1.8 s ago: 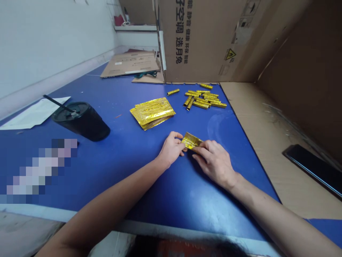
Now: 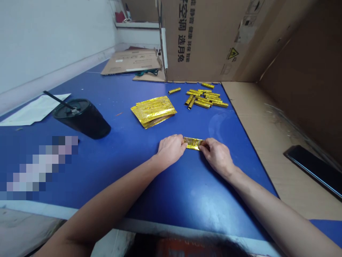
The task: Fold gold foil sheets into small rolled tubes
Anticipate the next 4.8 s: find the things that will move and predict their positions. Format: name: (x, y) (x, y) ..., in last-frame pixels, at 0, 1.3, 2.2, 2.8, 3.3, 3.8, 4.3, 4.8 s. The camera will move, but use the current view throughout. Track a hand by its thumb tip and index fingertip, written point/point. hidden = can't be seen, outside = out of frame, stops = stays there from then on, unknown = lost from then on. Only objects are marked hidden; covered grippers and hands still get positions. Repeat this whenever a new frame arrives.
small gold foil sheet: (193, 143) (194, 144) (194, 141) (194, 141) (193, 142) (193, 144) (192, 148) (196, 152)
left hand: (185, 143)/(182, 145) (187, 145)/(187, 145) (186, 156)/(189, 140) unknown
right hand: (202, 146)/(202, 148) (190, 161)/(189, 158) (184, 170)/(186, 153) (183, 172)/(186, 155) (183, 174)/(186, 156) (181, 176)/(182, 157) (195, 153)/(192, 143) (202, 141)/(199, 139)

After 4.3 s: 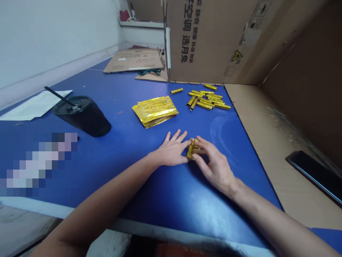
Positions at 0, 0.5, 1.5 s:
left hand: (190, 159)/(193, 140) (186, 158)/(200, 146) (193, 150)/(195, 147)
right hand: (196, 155)/(193, 145) (203, 143)/(200, 140) (201, 147)/(202, 146)

